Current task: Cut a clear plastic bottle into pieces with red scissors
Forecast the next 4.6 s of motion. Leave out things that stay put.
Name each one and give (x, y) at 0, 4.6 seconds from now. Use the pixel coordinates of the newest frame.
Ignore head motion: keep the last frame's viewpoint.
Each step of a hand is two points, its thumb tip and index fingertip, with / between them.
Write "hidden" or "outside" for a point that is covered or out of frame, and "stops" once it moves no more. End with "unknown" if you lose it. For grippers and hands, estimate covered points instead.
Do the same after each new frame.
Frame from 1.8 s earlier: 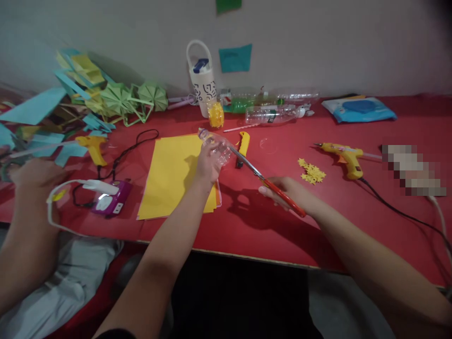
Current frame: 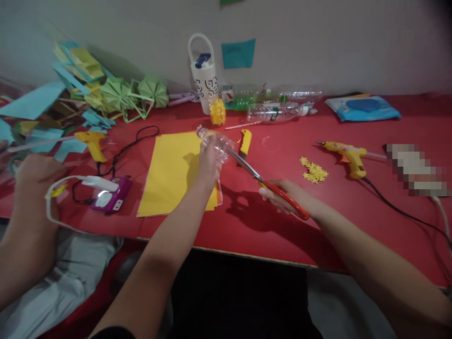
clear plastic bottle top section: (214, 143) (229, 142)
left hand: (215, 132)/(213, 137) (238, 142)/(230, 136)
right hand: (253, 192)/(269, 201) (252, 179)/(263, 198)

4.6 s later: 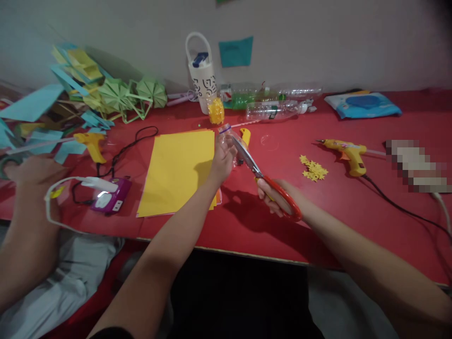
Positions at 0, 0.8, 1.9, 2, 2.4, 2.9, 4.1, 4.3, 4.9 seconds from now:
clear plastic bottle top section: (227, 141) (228, 142) (230, 144) (230, 144) (217, 143) (226, 145) (212, 144) (214, 145) (217, 145)
left hand: (237, 142)/(229, 135) (236, 144)/(231, 131) (241, 146)/(234, 138) (243, 147)/(234, 139) (223, 136)/(218, 137) (218, 134)/(224, 134) (212, 135)/(213, 138) (214, 135)/(214, 138) (216, 135)/(218, 138)
right hand: (251, 178)/(262, 197) (248, 179)/(266, 196) (247, 178)/(269, 195) (248, 178)/(268, 195) (249, 182)/(263, 199) (250, 179)/(266, 189) (253, 190)/(274, 193) (251, 190)/(270, 198) (249, 189)/(265, 199)

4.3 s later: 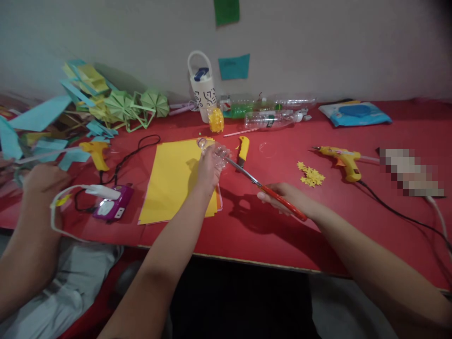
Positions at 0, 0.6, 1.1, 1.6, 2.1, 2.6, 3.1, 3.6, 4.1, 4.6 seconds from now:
left hand: (215, 144)/(214, 147) (216, 144)/(218, 147) (217, 143)/(215, 145) (219, 142)/(216, 145) (218, 141)/(216, 145) (217, 141)/(214, 142) (224, 142)/(219, 145) (221, 143)/(218, 144) (229, 144)/(224, 146) (227, 145)/(222, 146)
right hand: (250, 196)/(269, 204) (248, 195)/(264, 205) (250, 197)/(263, 207) (248, 197)/(263, 206) (246, 195)/(267, 205) (244, 192)/(262, 206) stops

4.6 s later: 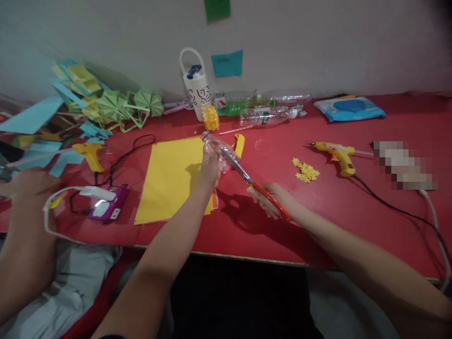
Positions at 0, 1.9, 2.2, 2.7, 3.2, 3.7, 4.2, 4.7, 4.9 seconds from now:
clear plastic bottle top section: (218, 151) (223, 152) (222, 151) (222, 151) (226, 152) (225, 153) (215, 151) (223, 153) (242, 163)
red-handled scissors: (254, 184) (255, 181) (255, 181) (256, 180) (258, 178) (257, 180) (253, 182) (261, 175) (266, 167)
left hand: (221, 143)/(216, 144) (230, 146)/(225, 143) (227, 148)/(223, 143) (231, 148)/(226, 144) (235, 152)/(230, 148) (235, 152)/(229, 147) (218, 143)/(214, 145) (226, 144)/(221, 145) (242, 155)/(239, 153)
right hand: (237, 188)/(256, 200) (241, 184)/(258, 200) (242, 186)/(259, 199) (243, 182)/(256, 200) (243, 181)/(259, 199) (240, 184)/(260, 198) (242, 186)/(256, 201) (246, 180)/(261, 189) (251, 177)/(267, 180)

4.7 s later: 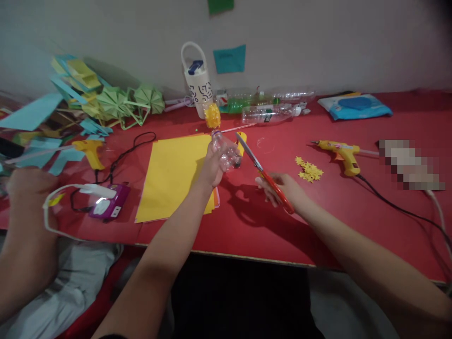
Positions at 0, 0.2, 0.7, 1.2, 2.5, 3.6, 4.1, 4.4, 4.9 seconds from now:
clear plastic bottle top section: (225, 151) (244, 161) (248, 166) (245, 165) (214, 148) stops
red-handled scissors: (264, 174) (269, 166) (268, 168) (264, 171) (258, 180) stops
left hand: (228, 142)/(223, 143) (244, 154)/(241, 151) (246, 157)/(251, 154) (244, 154)/(246, 155) (217, 140)/(213, 142) (214, 138)/(209, 140) (216, 138)/(211, 138) stops
right hand: (248, 179)/(264, 188) (254, 176)/(270, 179) (261, 175)/(274, 178) (256, 178)/(272, 180) (248, 192)/(266, 199) stops

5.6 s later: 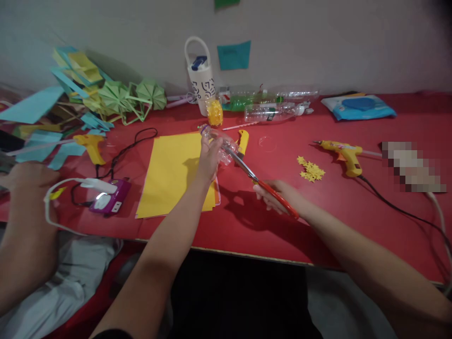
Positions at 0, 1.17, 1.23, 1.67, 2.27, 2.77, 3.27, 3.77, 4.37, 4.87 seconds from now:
clear plastic bottle top section: (218, 144) (220, 146) (220, 147) (222, 147) (222, 147) (226, 147) (225, 147) (227, 149) stops
left hand: (222, 136)/(215, 135) (225, 137)/(217, 137) (224, 137)/(217, 137) (226, 138)/(219, 137) (226, 140)/(220, 137) (226, 141)/(223, 139) (226, 142)/(223, 138) (232, 144)/(227, 139) (234, 144)/(227, 138) (237, 147)/(229, 139)

